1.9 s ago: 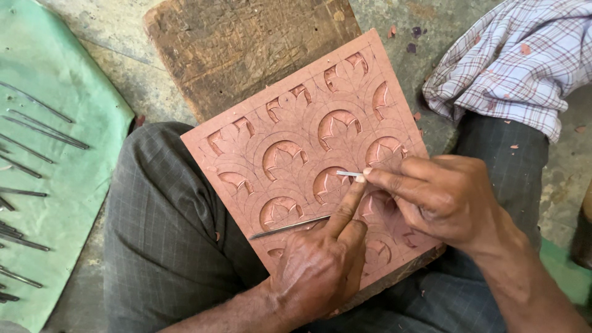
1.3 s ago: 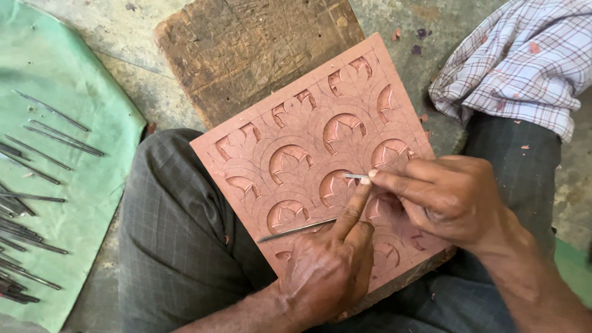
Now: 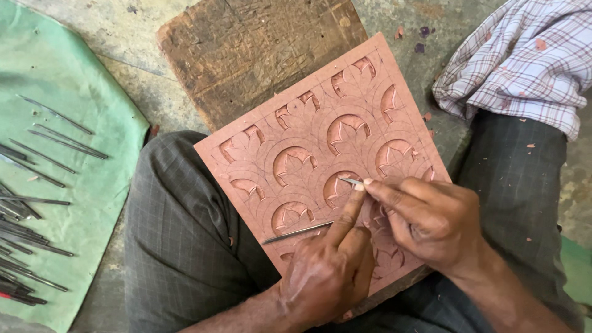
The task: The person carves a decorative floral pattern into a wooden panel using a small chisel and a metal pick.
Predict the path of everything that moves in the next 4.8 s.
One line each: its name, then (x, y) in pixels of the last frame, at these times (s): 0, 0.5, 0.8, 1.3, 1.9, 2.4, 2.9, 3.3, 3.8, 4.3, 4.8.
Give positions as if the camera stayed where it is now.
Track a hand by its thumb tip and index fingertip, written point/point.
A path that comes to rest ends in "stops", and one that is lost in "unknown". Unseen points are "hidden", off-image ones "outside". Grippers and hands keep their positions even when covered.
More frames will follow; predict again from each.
small flat metal chisel: (364, 185) (371, 187) (366, 186) (372, 183) (383, 180) (412, 195) (403, 201) (408, 219) stops
thin pointed metal pick: (302, 231) (302, 231) (302, 231) (302, 231) (302, 231) (329, 231) (343, 273) (353, 303) (399, 297) (406, 298) (354, 242)
left hand: (365, 246)/(351, 252) (365, 247)/(353, 250) (366, 248)/(354, 249) (367, 246)/(353, 250) (370, 281)/(370, 273) (305, 257)/(314, 225) (305, 298)/(317, 275) (331, 325)/(333, 280) outside/(338, 303) outside/(352, 309) (344, 286)/(336, 275)
right hand: (391, 200)/(371, 184) (392, 203)/(375, 185) (389, 201)/(373, 184) (390, 200)/(375, 183) (412, 194)/(386, 175) (416, 204)/(419, 202) (367, 270)/(374, 244) (391, 330)/(372, 303) (411, 305)/(408, 294) (417, 299)/(420, 289) (364, 245)/(365, 231)

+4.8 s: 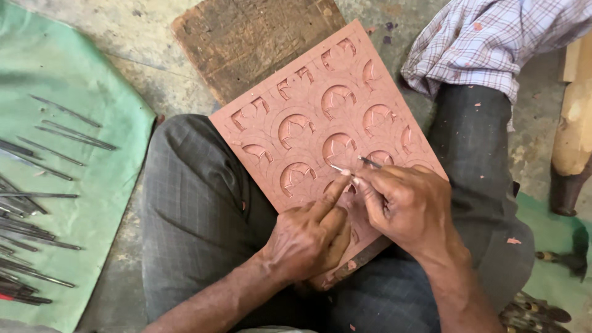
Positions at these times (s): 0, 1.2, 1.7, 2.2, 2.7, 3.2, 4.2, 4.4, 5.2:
thin pointed metal pick: (353, 176) (350, 173) (348, 170) (355, 170) (344, 171) (352, 177) (304, 125) (308, 131) (310, 129)
left hand: (345, 225)/(337, 215) (340, 219)/(333, 214) (341, 216)/(335, 213) (340, 218)/(334, 215) (341, 215)/(334, 215) (342, 217)/(336, 212) (314, 124)/(304, 118) stops
right hand: (360, 181)/(360, 170) (357, 178)/(357, 169) (352, 172)/(354, 165) (360, 173)/(359, 168) (348, 176)/(347, 168) (357, 184)/(357, 177) (494, 229)/(525, 215) (494, 227)/(516, 221) (490, 224)/(509, 216)

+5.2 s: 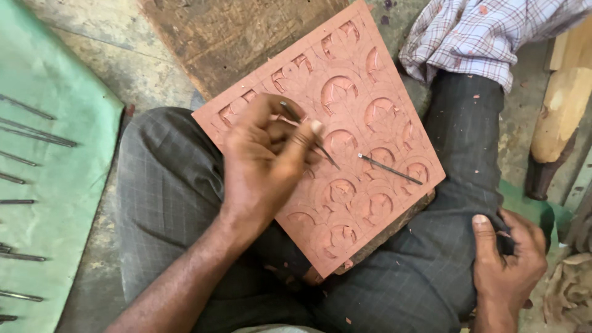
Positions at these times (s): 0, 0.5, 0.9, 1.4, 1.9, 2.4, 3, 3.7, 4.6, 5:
small flat metal chisel: (390, 169) (390, 169) (390, 169) (421, 172) (423, 157) stops
thin pointed metal pick: (311, 136) (315, 141) (386, 234) (465, 195) (383, 170) (382, 163) (380, 167) (373, 164) stops
left hand: (315, 127)/(303, 123) (321, 127)/(308, 128) (369, 226)/(366, 219) (388, 205)/(388, 161) (363, 201)/(377, 171) (357, 207)/(377, 164) (357, 201)/(366, 171) (351, 204)/(370, 166) (352, 203)/(368, 173) (351, 206)/(372, 165)
right hand: (481, 223)/(499, 216) (480, 224)/(497, 220) (394, 245)/(421, 210) (478, 212)/(471, 202) (394, 187)/(397, 174) (388, 174)/(390, 163) (391, 173)/(394, 161) (380, 172)/(379, 162) (384, 177)/(385, 166) (382, 171)/(381, 160)

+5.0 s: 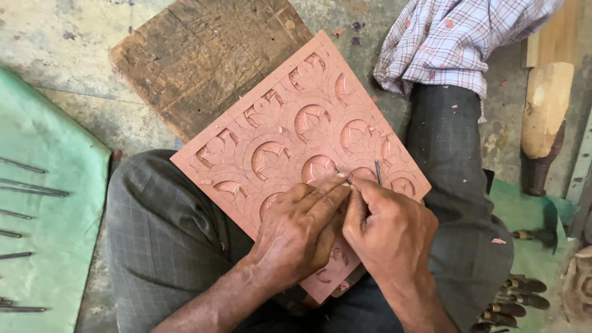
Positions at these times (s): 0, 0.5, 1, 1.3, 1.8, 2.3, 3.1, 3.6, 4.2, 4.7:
thin pointed metal pick: (349, 181) (351, 175) (347, 181) (346, 180) (348, 184) (368, 173) (347, 175) (346, 176) (338, 152) (331, 129)
left hand: (331, 225)/(345, 184) (337, 216)/(345, 181) (336, 219)/(345, 185) (335, 219)/(343, 184) (334, 216)/(340, 189) (333, 217)/(340, 189) (334, 218)/(341, 188) (334, 220)/(339, 191) (348, 267)/(358, 221) (340, 128)/(329, 125)
right hand: (357, 187)/(356, 176) (357, 181)/(358, 170) (357, 188)/(353, 174) (355, 190)/(353, 174) (356, 190)/(357, 178) (366, 186)/(368, 171) (355, 184)/(353, 171) (357, 187)/(350, 173) (371, 257)/(371, 244) (476, 262)/(512, 243)

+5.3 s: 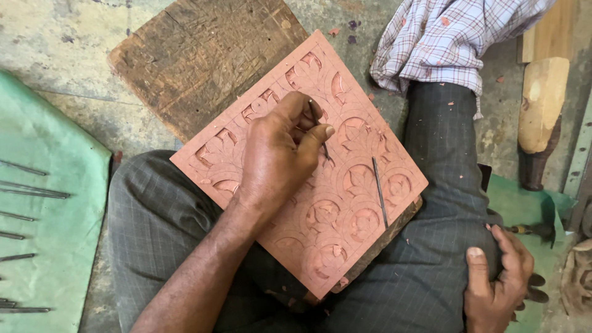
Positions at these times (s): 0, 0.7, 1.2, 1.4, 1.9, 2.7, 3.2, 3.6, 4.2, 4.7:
pink carved wooden panel: (309, 167) (309, 167) (309, 167) (309, 167) (309, 167) (309, 167) (325, 173) (312, 162) (325, 163) (308, 157)
worn brown wooden board: (255, 116) (255, 116) (255, 116) (255, 116) (255, 116) (255, 116) (297, 125) (271, 112) (289, 140) (246, 132)
thin pointed metal pick: (320, 132) (319, 131) (322, 127) (322, 126) (300, 115) (339, 279) (287, 241) (239, 205) (152, 140) outside
left hand: (329, 128)/(318, 122) (322, 126)/(318, 124) (332, 123)/(322, 116) (331, 123)/(318, 116) (311, 112)/(315, 100) (336, 296)/(329, 287) (172, 46)/(168, 55) (144, 59)/(142, 79) (165, 157)/(163, 165) outside
right hand: (473, 249)/(492, 235) (468, 244)/(488, 231) (471, 245)/(489, 232) (471, 245)/(488, 231) (467, 246)/(487, 234) (452, 249)/(470, 238) (374, 234)/(414, 225) (394, 225)/(408, 210) (396, 202)/(419, 188) (401, 206)/(405, 192)

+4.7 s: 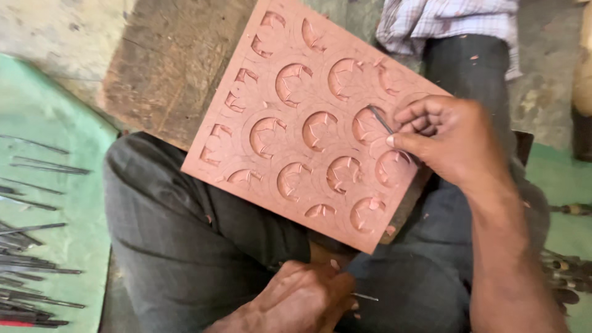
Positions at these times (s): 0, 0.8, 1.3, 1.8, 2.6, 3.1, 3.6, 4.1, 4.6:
small flat metal chisel: (388, 130) (387, 180) (354, 181) (339, 168) stops
thin pointed metal pick: (359, 296) (342, 256) (331, 219) (320, 206) (313, 206) stops
left hand: (348, 308)/(339, 297) (337, 272)/(333, 226) (337, 229)/(327, 172) (317, 211)/(326, 161) (314, 213)/(319, 162) (310, 214)/(319, 165) stops
right hand: (394, 137)/(396, 122) (407, 195)/(413, 184) (355, 191)/(358, 175) (348, 183)/(342, 163) (342, 178)/(338, 163) (343, 179)/(342, 164) (341, 178)/(337, 165) (346, 180)/(342, 167) (343, 177)/(336, 165)

